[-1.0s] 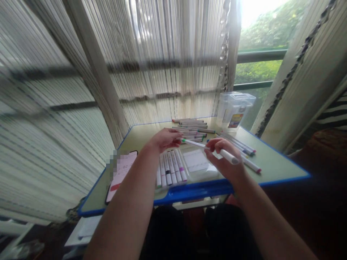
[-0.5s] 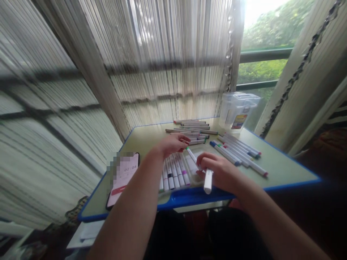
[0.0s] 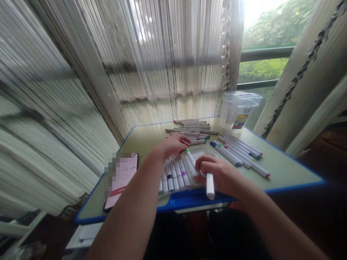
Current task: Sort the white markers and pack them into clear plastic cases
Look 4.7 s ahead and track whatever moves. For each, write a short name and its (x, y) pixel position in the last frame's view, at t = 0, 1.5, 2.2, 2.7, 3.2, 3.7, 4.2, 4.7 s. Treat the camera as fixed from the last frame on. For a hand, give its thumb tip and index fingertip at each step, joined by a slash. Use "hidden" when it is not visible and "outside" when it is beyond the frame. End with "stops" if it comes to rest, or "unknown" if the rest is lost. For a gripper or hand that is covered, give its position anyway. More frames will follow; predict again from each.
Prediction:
white marker with light green band: (192, 160) (188, 161) (189, 167) (189, 169) (193, 171) stops
plain white marker: (210, 185) (216, 190) (217, 189) (217, 184) (214, 175) (213, 163) (224, 140) (206, 155)
left hand: (188, 148)/(192, 144) (185, 150)/(191, 147) (185, 152)/(187, 150) (183, 151)/(186, 150) (188, 158)/(185, 150) (190, 158)/(186, 149) (199, 139)/(201, 134) (207, 144)/(210, 140)
right hand: (197, 178)/(202, 179) (197, 177)/(205, 181) (198, 178)/(205, 184) (198, 175)/(197, 179) (200, 163)/(209, 170) (203, 156)/(211, 158) (210, 147)/(220, 144) (207, 155)/(209, 145)

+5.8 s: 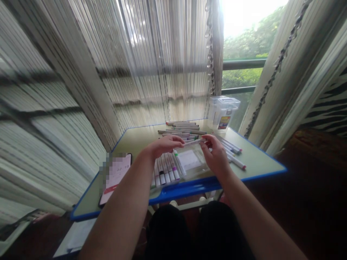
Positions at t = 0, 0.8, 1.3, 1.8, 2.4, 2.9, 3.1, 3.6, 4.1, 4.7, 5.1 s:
plain white marker: (193, 142) (192, 143) (192, 143) (184, 139) (185, 141) (184, 146) (184, 153) (180, 157) (180, 161) stops
left hand: (186, 147)/(185, 147) (184, 146)/(187, 144) (184, 147)/(187, 145) (181, 136)/(181, 134) (181, 135)/(180, 130) (180, 139)/(182, 135) (180, 142)/(182, 141) (175, 145)/(180, 145) (178, 148)/(180, 149) (179, 152)/(180, 149) (179, 151)/(180, 149)
right hand: (202, 143)/(201, 138) (201, 143)/(200, 140) (202, 142)/(201, 140) (195, 149)/(193, 148) (193, 153)/(193, 147) (191, 158)/(190, 155) (189, 163)/(187, 159) (186, 169)/(185, 165) (185, 172)/(185, 166) (185, 171)/(183, 168) (185, 171)/(185, 171)

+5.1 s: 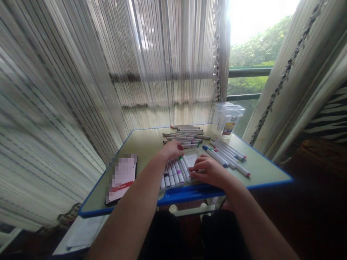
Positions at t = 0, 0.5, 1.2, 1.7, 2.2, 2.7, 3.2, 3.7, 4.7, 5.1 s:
white marker with blue cap: (215, 157) (215, 157) (215, 157) (215, 157) (215, 157) (214, 143) (196, 139) (199, 143) stops
shallow clear plastic marker case: (183, 172) (183, 171) (182, 162) stops
left hand: (183, 155)/(184, 152) (183, 154)/(184, 152) (190, 138)/(191, 139) (182, 121)/(184, 121) (198, 138)/(198, 140) (194, 135)/(194, 133) (196, 132)/(192, 137) (198, 136)/(195, 138) (190, 136)/(191, 138) (189, 138)/(191, 138)
right hand: (190, 174)/(189, 174) (194, 180)/(193, 170) (187, 174)/(192, 173) (218, 153)/(218, 152) (214, 155)/(215, 157) (215, 150)/(215, 151) (200, 147)/(197, 147) (200, 153)/(197, 152) (202, 152)/(200, 150) (203, 152)/(200, 151)

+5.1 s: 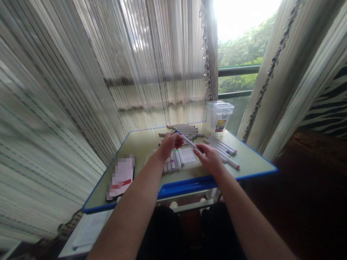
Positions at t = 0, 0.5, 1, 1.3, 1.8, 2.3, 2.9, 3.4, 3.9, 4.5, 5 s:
white marker with blue cap: (188, 141) (192, 141) (192, 143) (191, 142) (188, 143) (184, 152) (184, 155) stops
left hand: (181, 137)/(184, 137) (180, 137)/(183, 139) (179, 138)/(182, 141) (179, 137)/(181, 140) (178, 133)/(179, 133) (181, 141)/(182, 142) (182, 146)/(183, 145) (174, 146)/(179, 143) stops
right hand: (195, 149)/(192, 148) (202, 143)/(201, 141) (204, 142)/(201, 140) (203, 143)/(200, 142) (194, 150)/(193, 151) (188, 160)/(187, 159) (185, 162)/(184, 159) (188, 162)/(185, 159) (186, 164)/(185, 158) (187, 164)/(184, 159) (185, 163)/(183, 162)

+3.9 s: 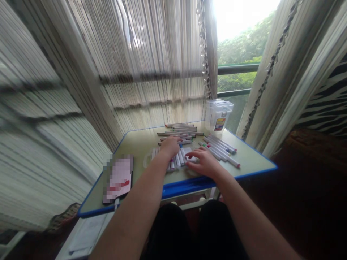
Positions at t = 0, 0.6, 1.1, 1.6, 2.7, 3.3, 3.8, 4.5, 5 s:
white marker with green band: (210, 150) (210, 150) (210, 150) (210, 150) (210, 150) (204, 147) (195, 147) (190, 147) (190, 147)
left hand: (177, 145)/(182, 142) (177, 145)/(181, 142) (176, 146)/(181, 144) (178, 147)/(182, 147) (193, 146)/(197, 144) (194, 142)/(195, 135) (192, 136)/(192, 132) (187, 134)/(185, 130) (187, 135)/(186, 132)
right hand: (187, 163)/(185, 157) (187, 163)/(184, 159) (186, 163)/(183, 161) (184, 162)/(184, 163) (209, 154)/(209, 152) (207, 152)/(209, 155) (202, 151)/(200, 156) (197, 160)/(193, 151) (195, 161)/(192, 150)

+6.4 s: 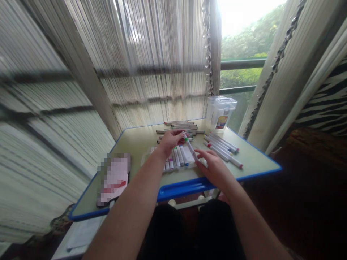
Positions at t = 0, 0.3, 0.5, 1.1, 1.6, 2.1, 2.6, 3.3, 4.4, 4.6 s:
white marker with green band: (191, 148) (191, 148) (189, 148) (187, 151) (188, 155) (188, 156) (188, 155) stops
left hand: (188, 133)/(187, 131) (188, 135)/(188, 133) (187, 137)/(187, 134) (183, 138)/(185, 135) (184, 142)/(185, 141) (185, 144)/(185, 144) (185, 144)/(185, 144) (176, 140)/(180, 139) (176, 143)/(182, 142) (181, 142)/(185, 141)
right hand: (197, 161)/(193, 151) (197, 162)/(192, 156) (196, 162)/(191, 156) (193, 166)/(189, 158) (192, 168)/(188, 159) (192, 168)/(188, 160) (193, 167)/(188, 160) (193, 167)/(188, 156) (193, 168)/(188, 156) (206, 156)/(204, 144)

